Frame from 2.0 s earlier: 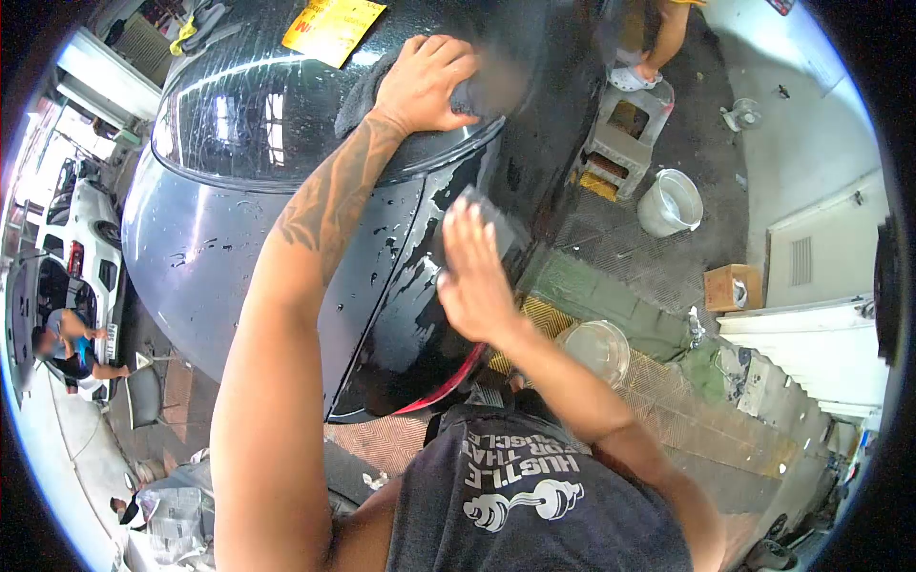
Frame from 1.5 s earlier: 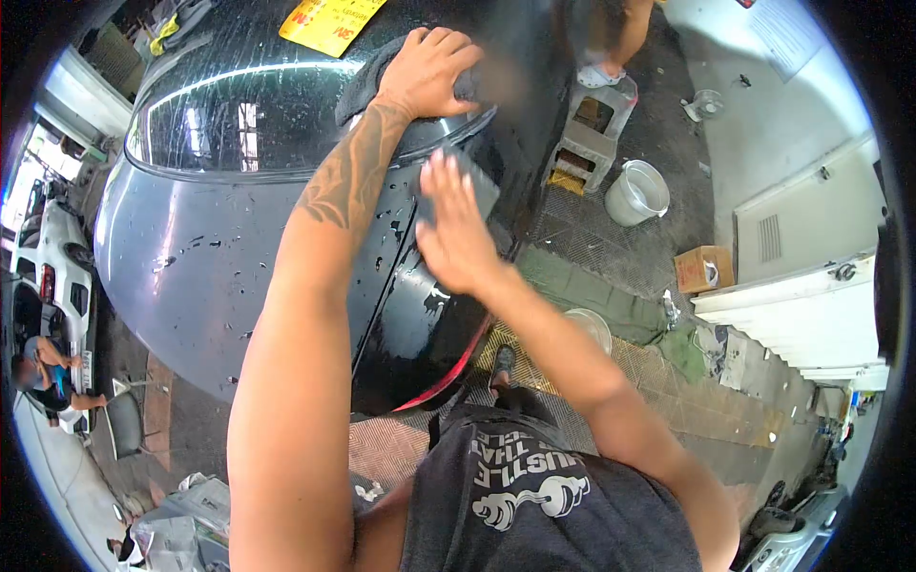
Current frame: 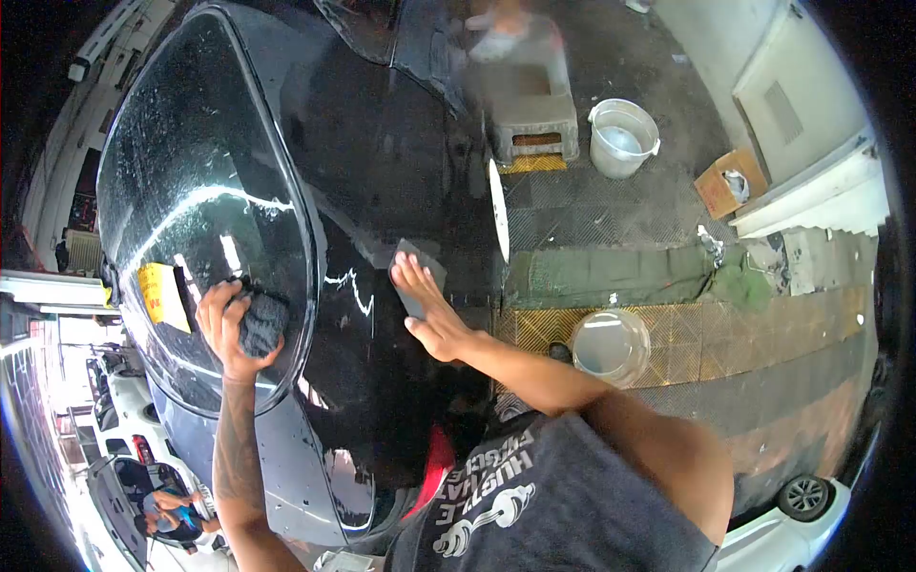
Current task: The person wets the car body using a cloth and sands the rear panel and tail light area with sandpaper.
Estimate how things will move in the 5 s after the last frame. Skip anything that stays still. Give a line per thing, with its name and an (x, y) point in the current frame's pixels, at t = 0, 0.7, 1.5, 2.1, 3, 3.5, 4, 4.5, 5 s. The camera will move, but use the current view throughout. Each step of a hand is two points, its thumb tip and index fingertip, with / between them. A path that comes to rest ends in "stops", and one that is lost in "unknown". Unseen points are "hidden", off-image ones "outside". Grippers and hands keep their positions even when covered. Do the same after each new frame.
gray sandpaper sheet: (418, 276) (424, 176) (421, 149) (416, 159) (417, 92) (435, 162) (435, 98) (436, 106) (438, 143)
right hand: (405, 299)/(398, 248) (408, 182)/(422, 138) (413, 168)/(409, 126) (399, 172)/(400, 126) (419, 120)/(409, 90) (421, 166)/(432, 130) (422, 113)/(437, 89) (423, 117)/(434, 90) (424, 162)/(439, 125)

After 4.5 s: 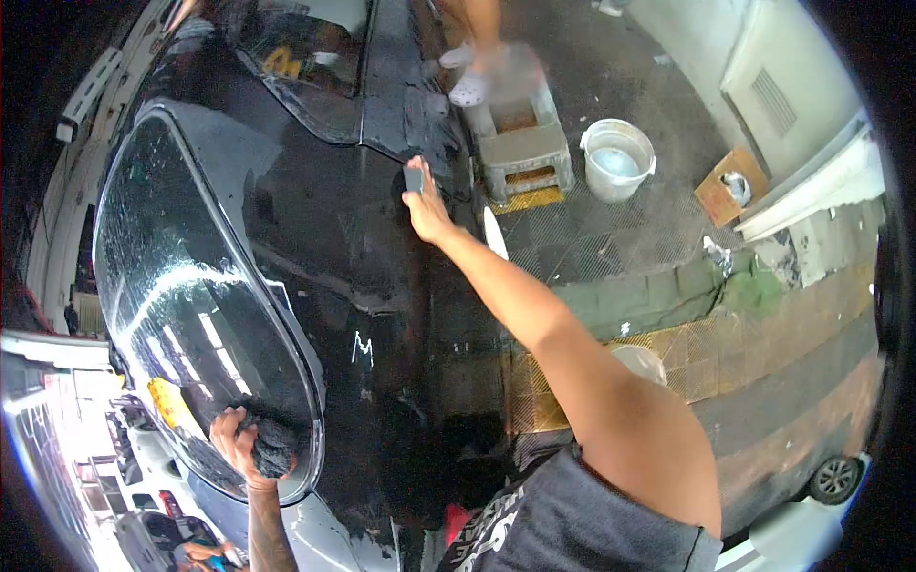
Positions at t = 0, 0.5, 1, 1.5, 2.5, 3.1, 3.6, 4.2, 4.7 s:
gray sandpaper sheet: (415, 179) (422, 224) (423, 222) (439, 202) (440, 245) (444, 207) (444, 269) (446, 204) (459, 317)
left hand: (297, 456)/(251, 428) (295, 455)/(249, 429) (296, 457)/(249, 430) (298, 454)/(250, 425) (296, 452)/(250, 426) (297, 457)/(250, 429) (294, 451)/(250, 426) (295, 450)/(250, 426) (280, 429)/(252, 413)
right hand: (404, 195)/(412, 159) (410, 247)/(420, 203) (412, 237)/(421, 197) (424, 220)/(435, 192) (422, 242)/(435, 213) (430, 226)/(434, 199) (430, 266)/(434, 232) (435, 216)/(443, 195) (445, 327)/(454, 292)

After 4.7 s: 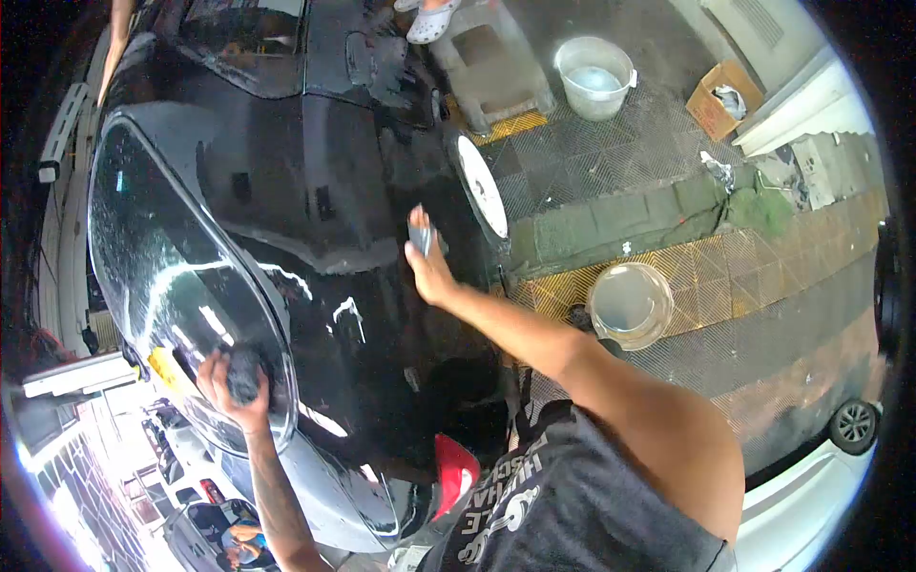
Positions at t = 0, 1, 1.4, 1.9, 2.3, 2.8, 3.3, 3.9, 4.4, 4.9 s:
dark gray cloth: (242, 375) (350, 379) stops
gray sandpaper sheet: (422, 237) (435, 305) (434, 290) (432, 321) (441, 340) (446, 385) (448, 370) (438, 298) (443, 349) (450, 385)
left hand: (256, 368)/(227, 356) (360, 379)/(347, 367) (361, 378)/(350, 363) (367, 376)/(352, 363) stops
right hand: (408, 248)/(415, 213) (424, 337)/(420, 291) (421, 327)/(419, 280) (420, 351)/(418, 306) (431, 365)/(428, 317) (436, 405)/(428, 369) (438, 388)/(431, 345) (423, 329)/(422, 287) (432, 374)/(426, 330) (442, 403)/(430, 361)

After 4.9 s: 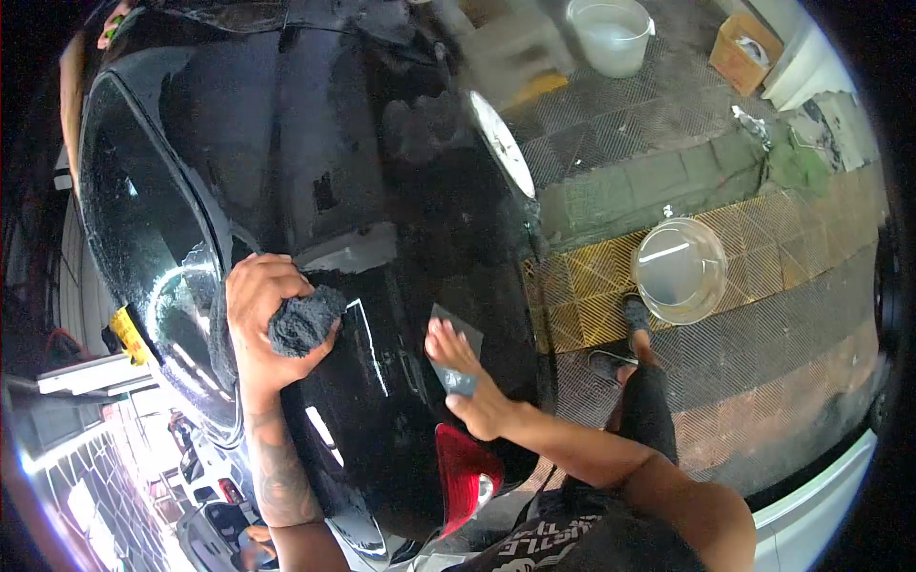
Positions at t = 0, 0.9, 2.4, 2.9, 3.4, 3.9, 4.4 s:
dark gray cloth: (303, 323) (303, 321) (304, 325) (312, 348) (312, 449) (298, 427) (299, 429)
gray sandpaper sheet: (455, 350) (451, 269) (447, 332) (457, 380) (444, 384) (498, 454) (487, 399)
left hand: (327, 324)/(304, 294) (330, 324)/(305, 294) (326, 330)/(300, 302) (332, 362)/(309, 331) (331, 439)/(308, 427) (315, 415)/(296, 406) (320, 419)/(298, 408)
right hand: (443, 376)/(427, 316) (442, 294)/(428, 241) (433, 357)/(422, 299) (440, 408)/(429, 346) (451, 441)/(427, 386) (478, 471)/(473, 423) (473, 440)/(471, 383)

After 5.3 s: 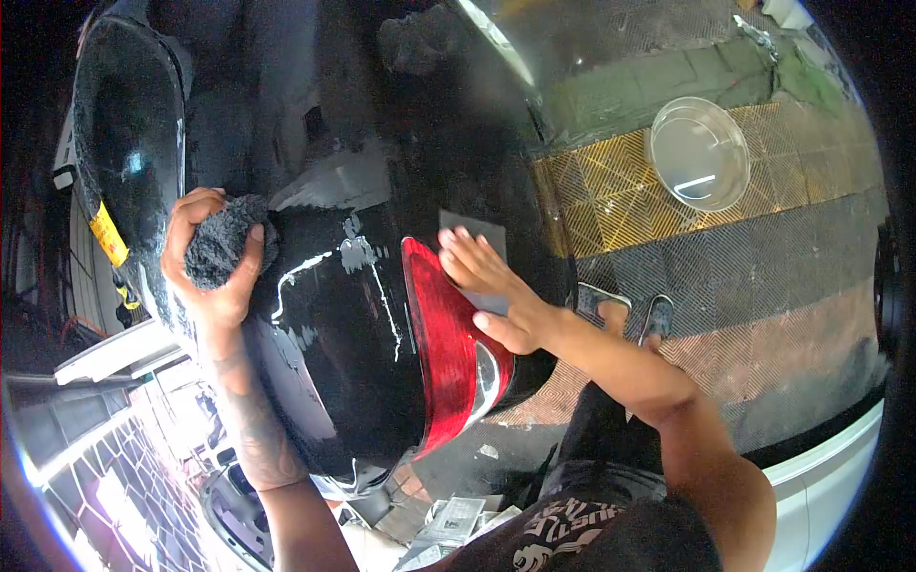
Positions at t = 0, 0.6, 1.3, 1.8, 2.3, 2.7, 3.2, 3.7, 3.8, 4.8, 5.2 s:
dark gray cloth: (225, 243) (222, 241) (337, 303) (365, 315) (341, 268) (346, 252) (350, 249) (357, 252) stops
gray sandpaper sheet: (475, 260) (469, 258) (506, 263) (496, 249) (508, 247) (505, 314) (523, 275) (533, 259) (538, 205) (524, 202) (523, 222)
left hand: (251, 229)/(224, 209) (247, 227)/(223, 204) (359, 293)/(319, 266) (389, 334)/(362, 292) (328, 304)/(324, 203) (337, 289)/(330, 176) (343, 284)/(344, 180) (352, 285)/(351, 178) (346, 290)/(345, 181) (360, 297)/(360, 177) (353, 296)/(364, 193)
right hand: (467, 307)/(433, 241) (455, 314)/(435, 236) (483, 296)/(483, 234) (472, 278)/(471, 214) (482, 292)/(487, 232) (480, 332)/(491, 267) (492, 321)/(509, 262) (507, 267)/(527, 219) (515, 231)/(533, 190) (493, 243)/(505, 185) (490, 272)/(503, 207)

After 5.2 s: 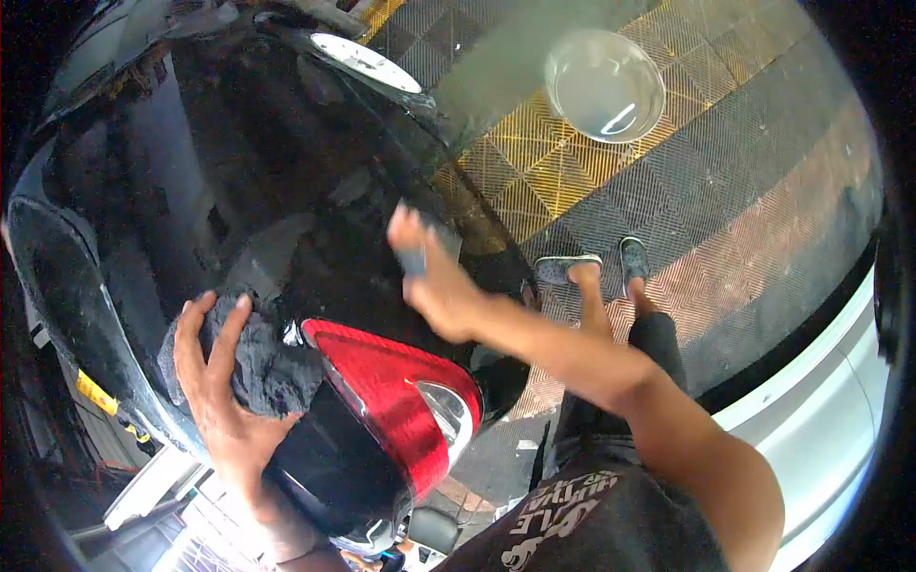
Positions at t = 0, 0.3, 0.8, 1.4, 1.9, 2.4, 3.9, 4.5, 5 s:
dark gray cloth: (262, 360) (253, 371) (247, 366) (249, 356) (251, 356) (255, 356) (256, 356) (254, 343) (553, 136)
gray sandpaper sheet: (424, 247) (399, 231) (395, 302) (396, 172) (425, 215) (374, 151) (378, 138) (467, 244) (703, 126)
left hand: (280, 390)/(240, 308) (282, 376)/(233, 346) (280, 367)/(221, 335) (279, 366)/(225, 334) (279, 360)/(227, 327) (279, 353)/(233, 325) (281, 351)/(241, 327) (294, 352)/(218, 297) (570, 149)/(526, 116)
right hand: (412, 308)/(398, 241) (379, 289)/(375, 229) (388, 324)/(361, 260) (400, 211)/(383, 165) (411, 230)/(402, 182) (380, 188)/(365, 142) (375, 167)/(368, 126) (476, 248)/(455, 228) (713, 121)/(701, 130)

